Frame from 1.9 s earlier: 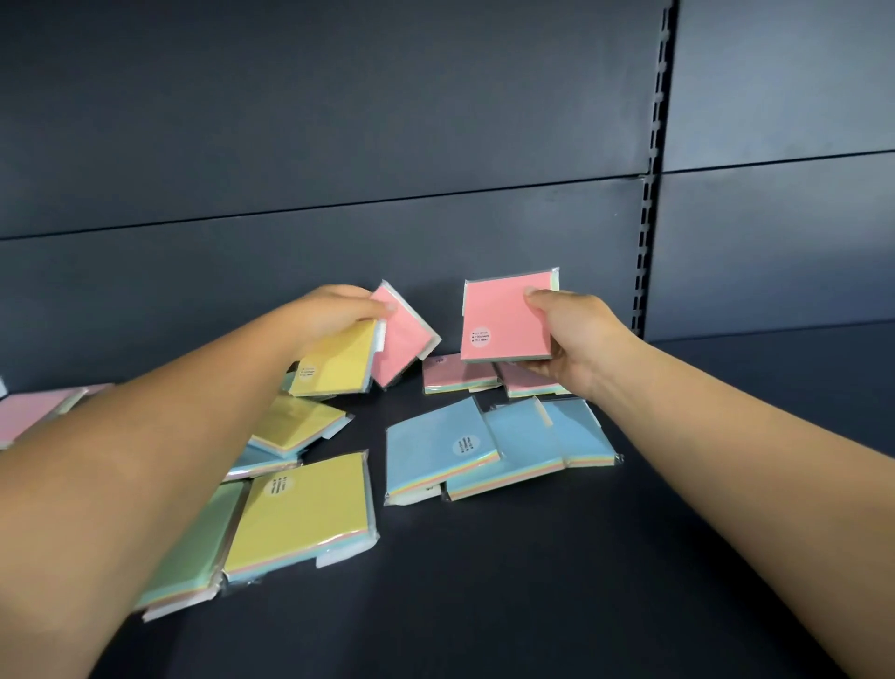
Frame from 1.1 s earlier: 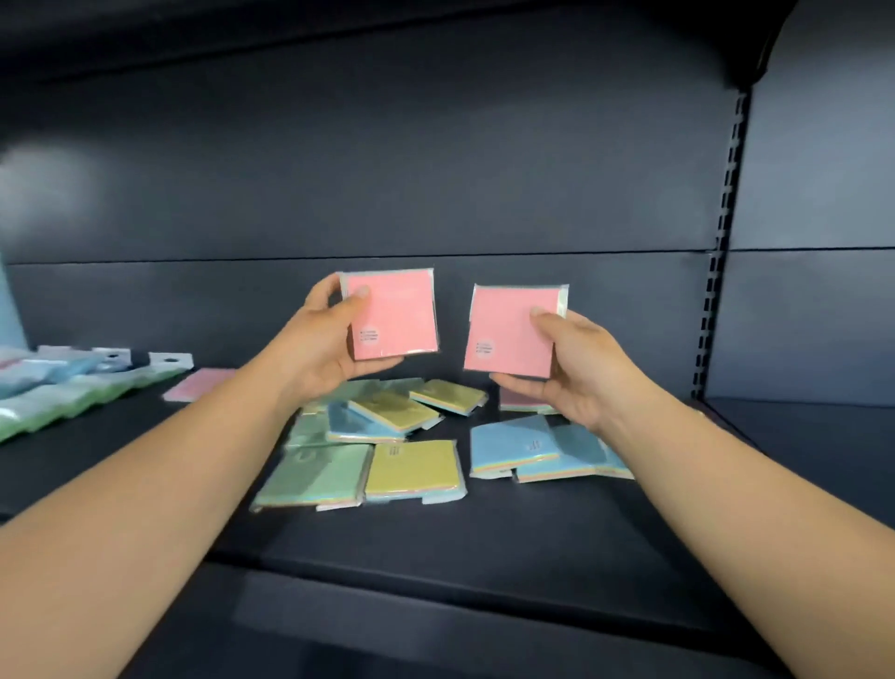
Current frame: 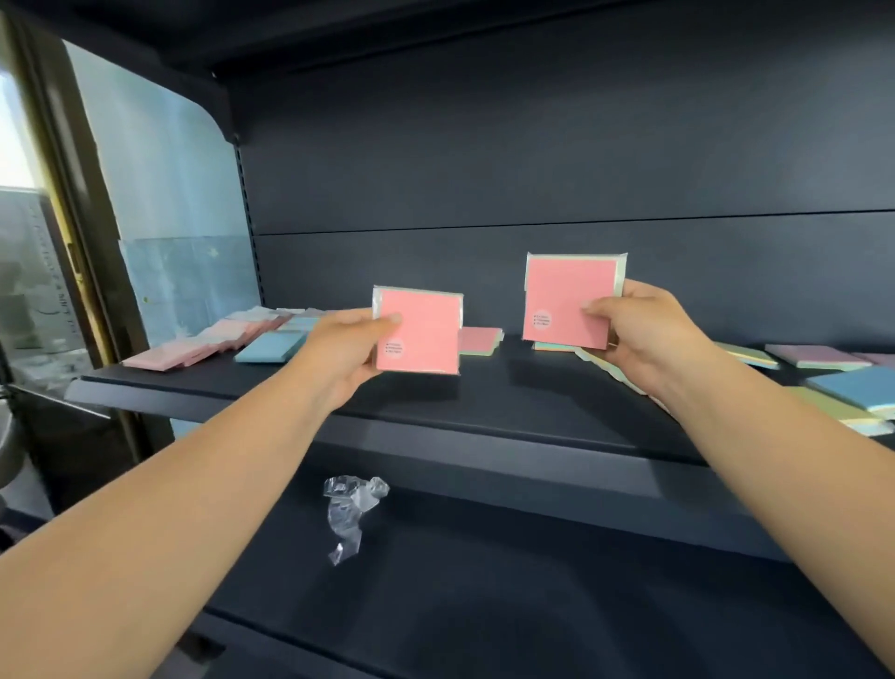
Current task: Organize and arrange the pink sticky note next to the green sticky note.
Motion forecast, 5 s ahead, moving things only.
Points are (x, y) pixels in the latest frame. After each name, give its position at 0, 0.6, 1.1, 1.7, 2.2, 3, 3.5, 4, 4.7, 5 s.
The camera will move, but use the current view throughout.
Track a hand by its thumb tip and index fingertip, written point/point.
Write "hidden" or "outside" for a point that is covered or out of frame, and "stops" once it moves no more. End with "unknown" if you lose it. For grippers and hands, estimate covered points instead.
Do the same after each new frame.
pink sticky note pack: (418, 330) (467, 343) (470, 345) (467, 333) (467, 333) (467, 333) (467, 333) hidden hidden hidden
pink sticky note pack: (572, 301) (527, 291) (513, 329) (463, 341) stops
left hand: (398, 319)/(403, 313) (453, 329)/(446, 330) (454, 331)/(447, 346) (425, 350)/(418, 344) (423, 365)/(422, 359) (835, 412)/(796, 391) outside outside/(881, 339) (836, 318)/(803, 329) (818, 332)/(765, 346)
right hand: (582, 308)/(573, 285) (536, 298)/(535, 279) (520, 332)/(517, 319) (478, 342)/(475, 339) (478, 348)/(484, 345) outside outside outside outside outside

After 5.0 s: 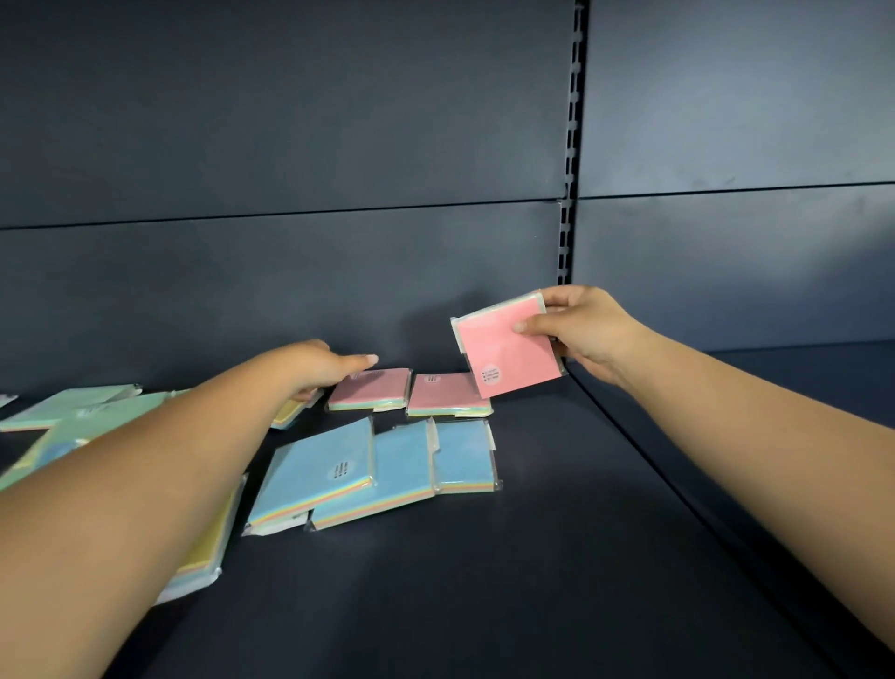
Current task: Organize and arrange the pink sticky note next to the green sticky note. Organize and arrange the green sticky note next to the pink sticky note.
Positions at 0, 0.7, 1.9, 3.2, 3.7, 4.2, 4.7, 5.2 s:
pink sticky note pack: (508, 346) (517, 346) outside outside outside outside outside outside
pink sticky note pack: (371, 389) (371, 367) outside outside outside outside stops
left hand: (377, 358)/(341, 377) (359, 363)/(361, 346) outside outside outside outside outside outside
right hand: (513, 330)/(515, 309) (522, 327)/(527, 308) outside outside outside outside outside outside

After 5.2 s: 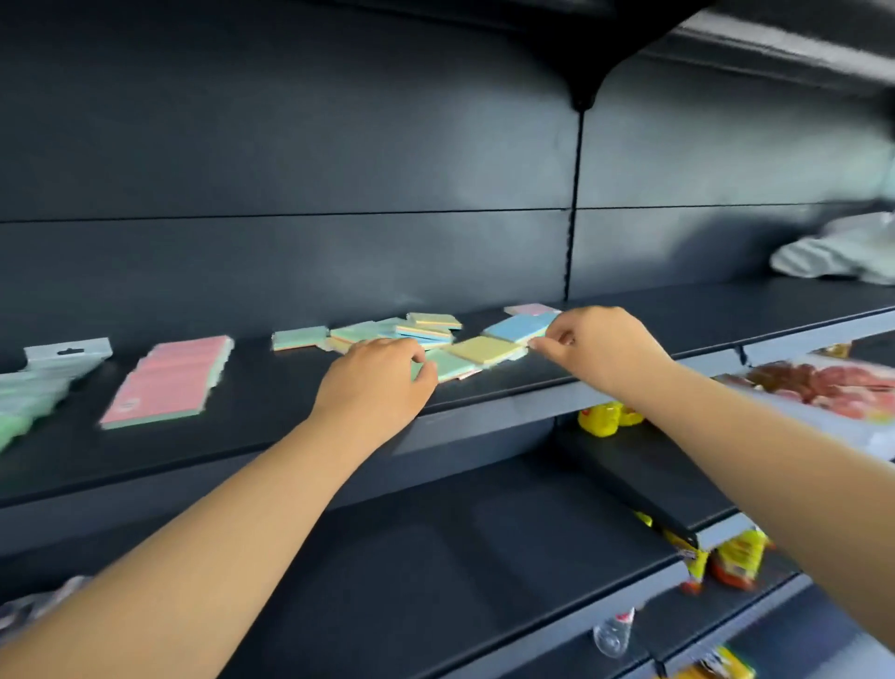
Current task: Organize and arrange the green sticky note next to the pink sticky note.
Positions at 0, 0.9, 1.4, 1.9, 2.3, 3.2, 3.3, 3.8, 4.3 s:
pink sticky note pack: (530, 309) (530, 309) (523, 312) (530, 269) (511, 271) (434, 326) (387, 345) (197, 377) (159, 404)
left hand: (426, 351)/(424, 357) (528, 330)/(509, 331) (518, 314)/(499, 317) (471, 339)/(431, 333) (500, 318)/(472, 313) (337, 400)/(317, 408) (291, 434)/(260, 421) (162, 490)/(101, 462) (135, 484)/(94, 469)
right hand: (528, 331)/(545, 342) (580, 296)/(596, 313) (517, 311)/(533, 311) (535, 274)/(533, 262) (512, 265)/(523, 262) (441, 322)/(447, 308) (395, 339)/(401, 325) (209, 376)/(219, 361) (173, 389)/(208, 391)

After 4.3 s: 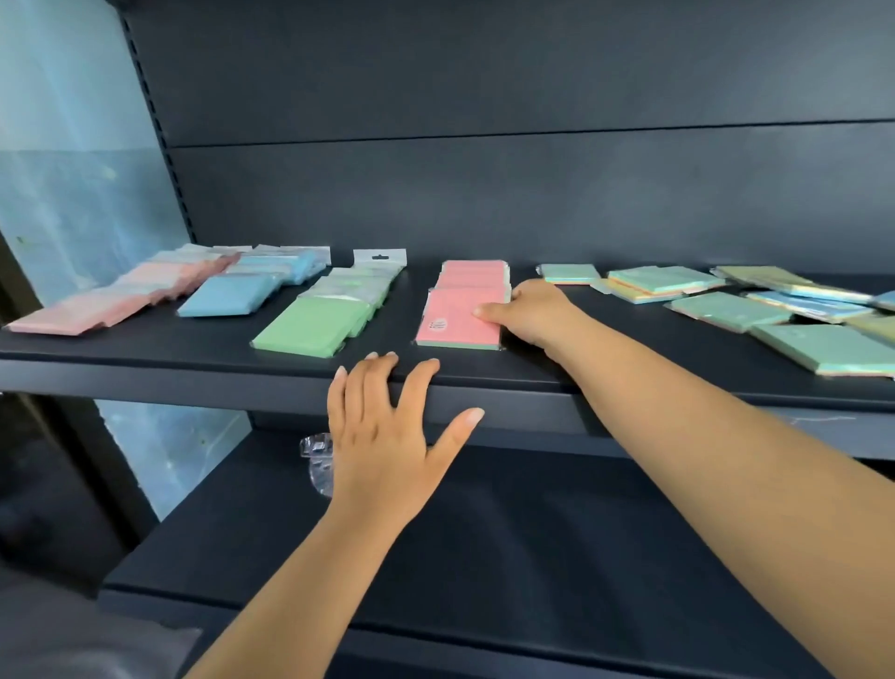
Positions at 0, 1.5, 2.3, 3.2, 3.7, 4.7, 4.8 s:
green sticky note pack: (568, 273) (568, 273) (567, 275) (598, 278) (571, 277) (557, 269) (557, 269)
green sticky note pack: (650, 279) (650, 279) (643, 272) (730, 270) (716, 231) (602, 275) (604, 276)
green sticky note pack: (692, 277) (692, 277) (701, 271) hidden hidden (772, 275) (772, 275)
yellow sticky note pack: (629, 291) (629, 291) (644, 286) (739, 275) stops
left hand: (465, 390)/(423, 364) (644, 283)/(602, 310) (571, 269)/(543, 270) (591, 276)/(590, 260) (573, 272)/(561, 263) (650, 331)/(605, 328) (649, 332)/(600, 333)
right hand: (476, 306)/(509, 315) (736, 314)/(791, 327) (622, 278)/(631, 260) (725, 266)/(748, 213) (719, 240)/(720, 218) (599, 259)/(629, 271) (607, 255)/(638, 271)

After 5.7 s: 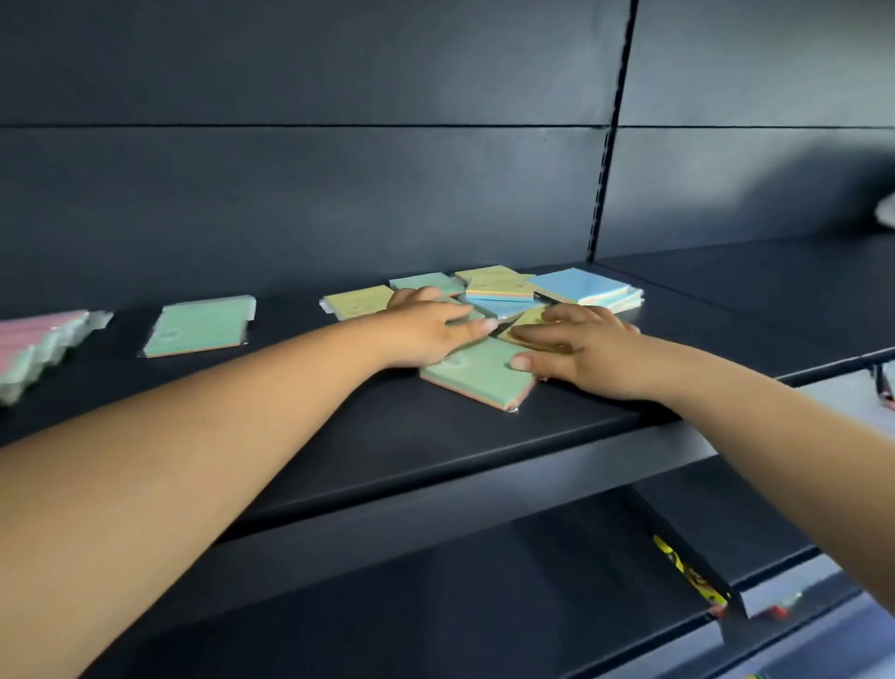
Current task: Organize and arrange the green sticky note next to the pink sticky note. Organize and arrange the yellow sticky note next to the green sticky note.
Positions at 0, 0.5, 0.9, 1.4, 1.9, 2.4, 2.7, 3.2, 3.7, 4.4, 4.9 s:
green sticky note pack: (482, 371) (385, 343) (252, 342) (215, 325) (184, 323) (198, 345) (190, 347) (190, 335) stops
green sticky note pack: (468, 316) (468, 316) (413, 326) (411, 307) (401, 280) (394, 314) (355, 331) (163, 375) stops
left hand: (493, 321)/(475, 304) (424, 314)/(368, 306) (251, 321)/(211, 296) (207, 309)/(191, 292) (154, 309)/(165, 298) (164, 340)/(159, 340) (142, 302)/(117, 340) (113, 430)/(37, 542) (121, 423)/(49, 519) (411, 317)/(372, 313) (412, 309)/(369, 328)
right hand: (505, 354)/(497, 328) (468, 297)/(493, 311) (405, 327)/(443, 291) (403, 337)/(423, 268) (414, 268)/(415, 253) (404, 306)/(406, 297) (368, 327)/(382, 311) (182, 368)/(214, 361) (272, 346)/(321, 356) (452, 243)/(481, 252) (401, 294)/(422, 270)

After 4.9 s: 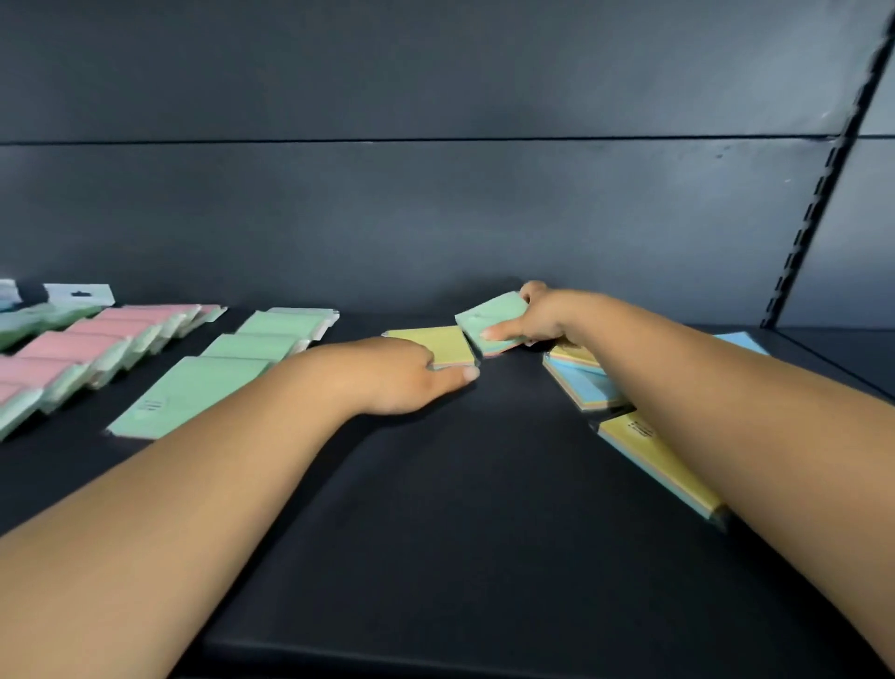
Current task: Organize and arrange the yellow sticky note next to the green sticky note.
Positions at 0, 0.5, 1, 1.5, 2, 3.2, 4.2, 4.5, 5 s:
green sticky note pack: (495, 322) (465, 268) (241, 388) (144, 454) (120, 448) stops
yellow sticky note pack: (434, 346) (434, 346) (434, 346) (434, 346) (434, 346) (448, 349) (444, 326) stops
yellow sticky note pack: (660, 459) (660, 459) (660, 459) (660, 459) (660, 459) (550, 341) (505, 325) (470, 334) (437, 358)
left hand: (471, 364)/(429, 371) (454, 363)/(427, 354) outside/(71, 512) outside/(29, 542) outside/(39, 566) (449, 348)/(398, 322) (458, 249)/(443, 248) (469, 292)/(466, 300) (433, 309)/(392, 307)
right hand: (479, 335)/(519, 307) (471, 258)/(483, 240) (272, 337)/(291, 333) (190, 396)/(234, 398) (206, 388)/(252, 386) (545, 329)/(565, 310) (522, 312)/(525, 305) (498, 285)/(498, 303) (646, 315)/(686, 323)

